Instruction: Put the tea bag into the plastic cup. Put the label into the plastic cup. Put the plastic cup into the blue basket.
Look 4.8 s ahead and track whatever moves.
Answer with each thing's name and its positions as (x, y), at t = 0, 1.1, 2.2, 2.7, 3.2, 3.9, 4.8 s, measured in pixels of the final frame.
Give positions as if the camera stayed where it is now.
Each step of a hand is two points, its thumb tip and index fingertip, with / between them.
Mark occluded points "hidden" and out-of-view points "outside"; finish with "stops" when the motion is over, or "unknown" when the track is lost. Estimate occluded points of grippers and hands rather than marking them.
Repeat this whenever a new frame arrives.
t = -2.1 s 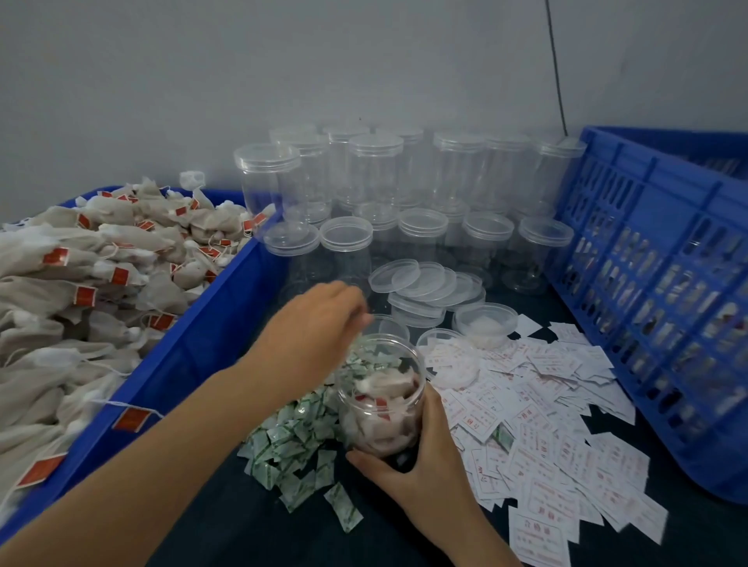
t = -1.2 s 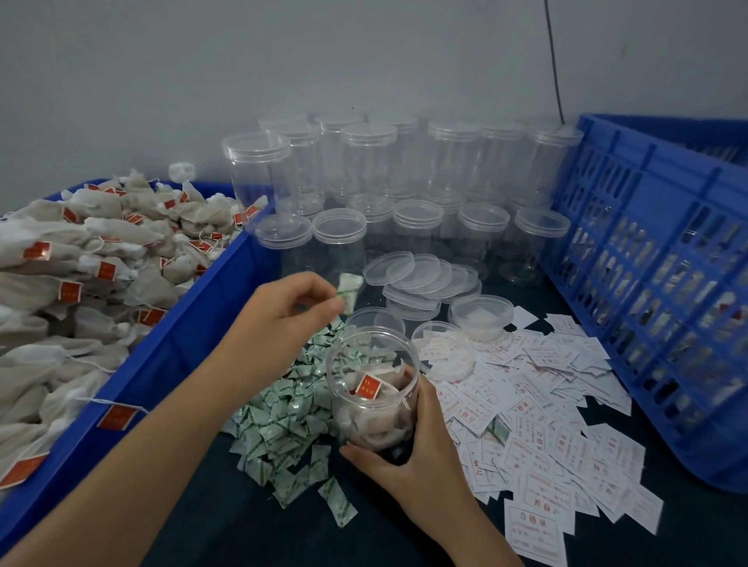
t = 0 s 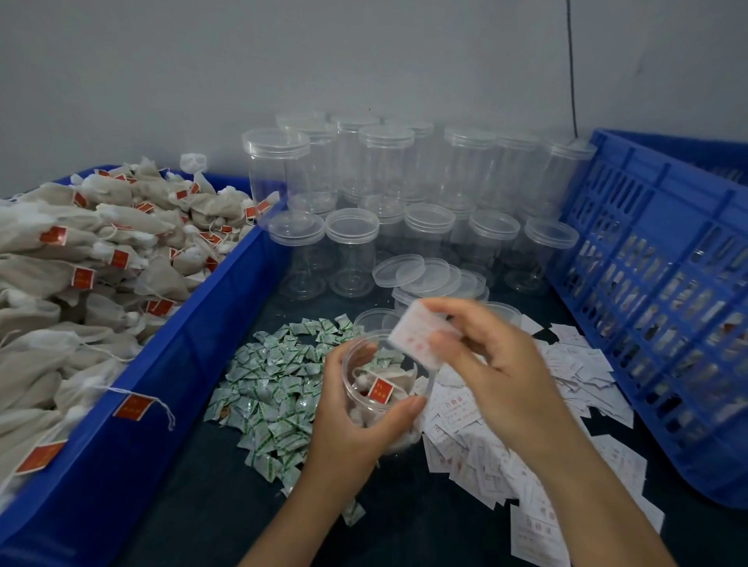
clear plastic cup: (386, 388) outside hidden hidden hidden hidden hidden
clear plastic cup: (386, 170) (386, 170) (386, 170) (386, 170) (386, 164) (427, 222) (396, 403)
clear plastic lid: (387, 136) (387, 136) (387, 136) (387, 136) (385, 139) (425, 172) (400, 381)
white printed label: (421, 333) outside hidden hidden hidden hidden hidden
left hand: (425, 402)/(382, 343) outside (738, 182)/(737, 182) (496, 96)/(507, 78) (381, 188)/(353, 163) (472, 244)/(427, 187) (441, 475)/(397, 356)
right hand: (417, 345)/(398, 324) outside (696, 191)/(705, 187) (479, 108)/(480, 102) (358, 160)/(367, 125) (376, 162)/(382, 171) (362, 437)/(387, 371)

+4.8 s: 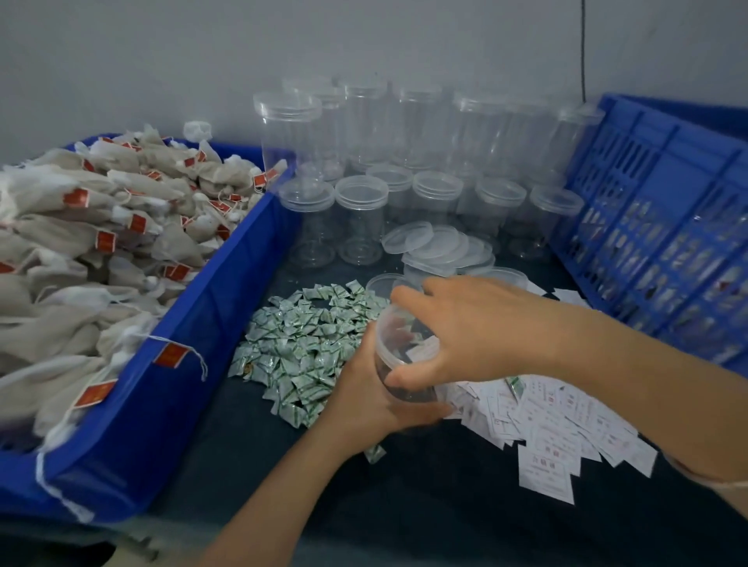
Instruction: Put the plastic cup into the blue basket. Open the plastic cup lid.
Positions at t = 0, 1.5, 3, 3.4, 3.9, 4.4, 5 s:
clear plastic cup: (411, 357) (419, 387) (425, 369) (427, 368) (412, 363) stops
clear plastic lid: (418, 331) (426, 352) (419, 219) (398, 238) stops
left hand: (457, 415)/(412, 312) (443, 418)/(422, 341) (451, 424)/(411, 322) (456, 430)/(411, 319) (346, 339)/(352, 245) (196, 291)/(180, 302) (204, 176)/(199, 193)
right hand: (385, 379)/(406, 321) (332, 367)/(386, 337) (403, 229)/(423, 223) (441, 248)/(428, 253) (381, 428)/(426, 330) stops

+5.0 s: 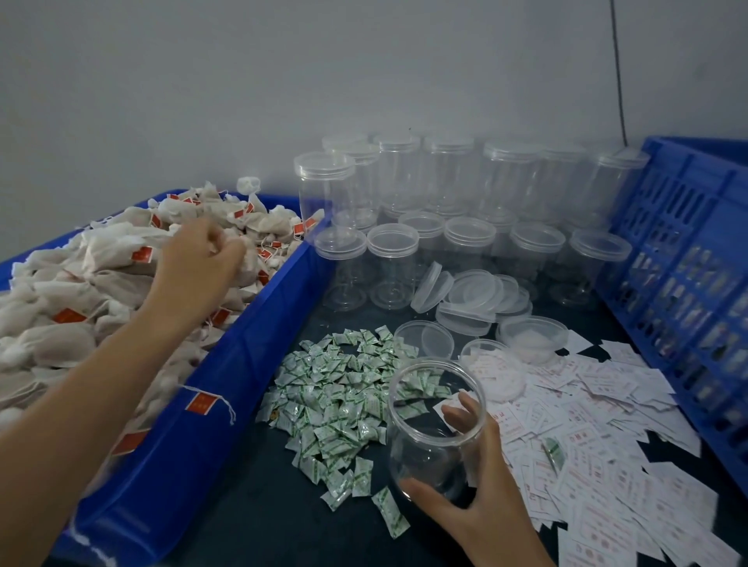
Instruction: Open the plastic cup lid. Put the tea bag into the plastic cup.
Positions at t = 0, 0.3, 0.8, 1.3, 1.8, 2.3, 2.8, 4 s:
tea bag with red tag: (237, 255) (438, 363) (438, 469) (438, 469) (438, 469) (438, 469) (438, 469) hidden
tea bag with red tag: hidden hidden hidden (223, 293) (434, 385) (431, 449) (431, 449) hidden
tea bag with red tag: hidden hidden hidden hidden hidden hidden (239, 261) (437, 450)
left hand: (242, 237)/(237, 252) (441, 360)/(428, 354) unknown

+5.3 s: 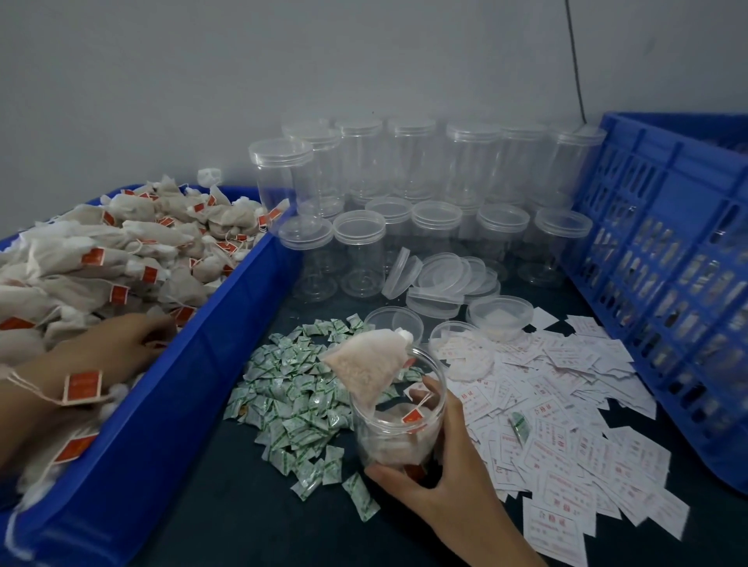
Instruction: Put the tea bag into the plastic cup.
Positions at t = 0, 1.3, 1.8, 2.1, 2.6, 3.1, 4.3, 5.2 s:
clear plastic cup: (399, 415) (397, 414) (398, 417) (398, 418) (394, 412) (397, 415) (378, 408) (376, 402)
tea bag with red tag: (368, 362) (368, 362) (401, 377) (397, 411) (397, 411) hidden hidden hidden
white printed label: hidden hidden hidden hidden hidden hidden (382, 371) (380, 394)
left hand: (166, 352)/(175, 351) (164, 242)/(156, 162) (389, 313)/(421, 281) (405, 329)/(418, 287) (322, 370)/(315, 373) (433, 366)/(432, 331) (443, 413)/(364, 328) (445, 414)/(373, 334)
right hand: (367, 480)/(419, 375) (363, 479)/(415, 373) (365, 470)/(415, 370) (365, 476)/(418, 371) (363, 478)/(417, 371) (411, 438)/(433, 363) (361, 382)/(353, 341) (384, 349)/(369, 346)

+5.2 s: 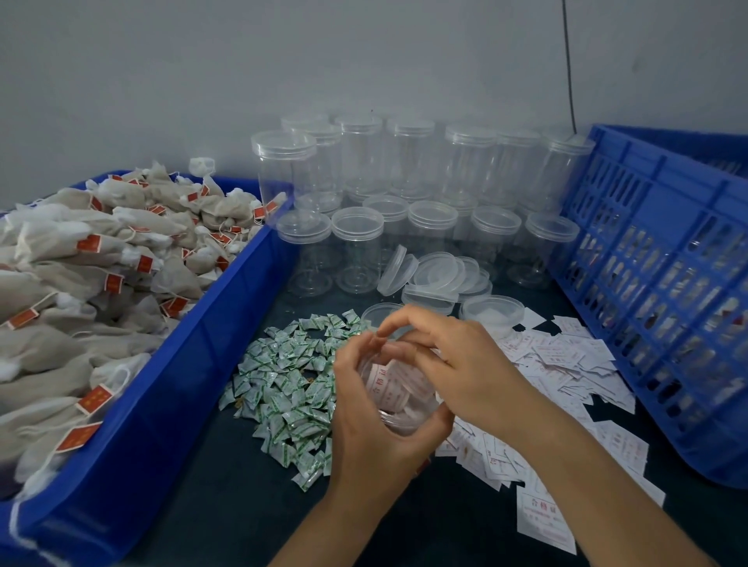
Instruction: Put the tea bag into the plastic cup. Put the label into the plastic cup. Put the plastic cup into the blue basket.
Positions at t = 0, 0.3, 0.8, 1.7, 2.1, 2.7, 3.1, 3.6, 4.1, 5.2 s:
clear plastic cup: (400, 392) (405, 390) (411, 381) outside outside (709, 180) (723, 144) hidden hidden hidden
clear plastic cup: (469, 171) (469, 171) (469, 171) (469, 171) (469, 171) (469, 171) (469, 171) (470, 157) (471, 144) (412, 421)
clear plastic lid: (472, 136) (472, 136) (472, 136) (472, 136) (472, 136) (472, 136) (472, 136) (472, 136) (473, 118) (409, 385)
white printed label: (387, 387) (386, 379) (391, 397) outside outside hidden hidden hidden hidden hidden
white printed label: (409, 376) (484, 331) hidden hidden hidden hidden hidden hidden hidden hidden
left hand: (450, 407)/(382, 328) (458, 403)/(384, 330) (466, 422)/(389, 326) outside outside outside outside (505, 129)/(508, 111) (438, 158)/(428, 146) (459, 452)/(410, 354)
right hand: (390, 344)/(376, 340) (475, 301)/(467, 302) (489, 332)/(484, 323) outside outside (678, 217)/(696, 226) (669, 158)/(680, 169) (476, 116)/(479, 106) (448, 140)/(457, 105) (356, 407)/(428, 375)

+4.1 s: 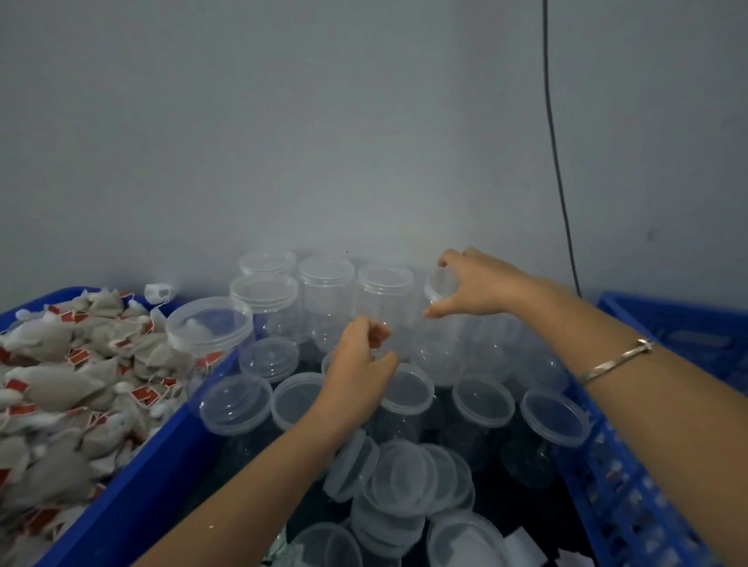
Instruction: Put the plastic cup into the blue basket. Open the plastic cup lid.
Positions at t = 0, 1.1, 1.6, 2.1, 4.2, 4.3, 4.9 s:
clear plastic cup: (450, 318) outside outside outside hidden outside outside
clear plastic lid: (453, 284) outside outside outside (392, 523) stops
left hand: (401, 348)/(391, 328) outside outside outside unknown
right hand: (419, 315)/(437, 265) outside outside outside unknown

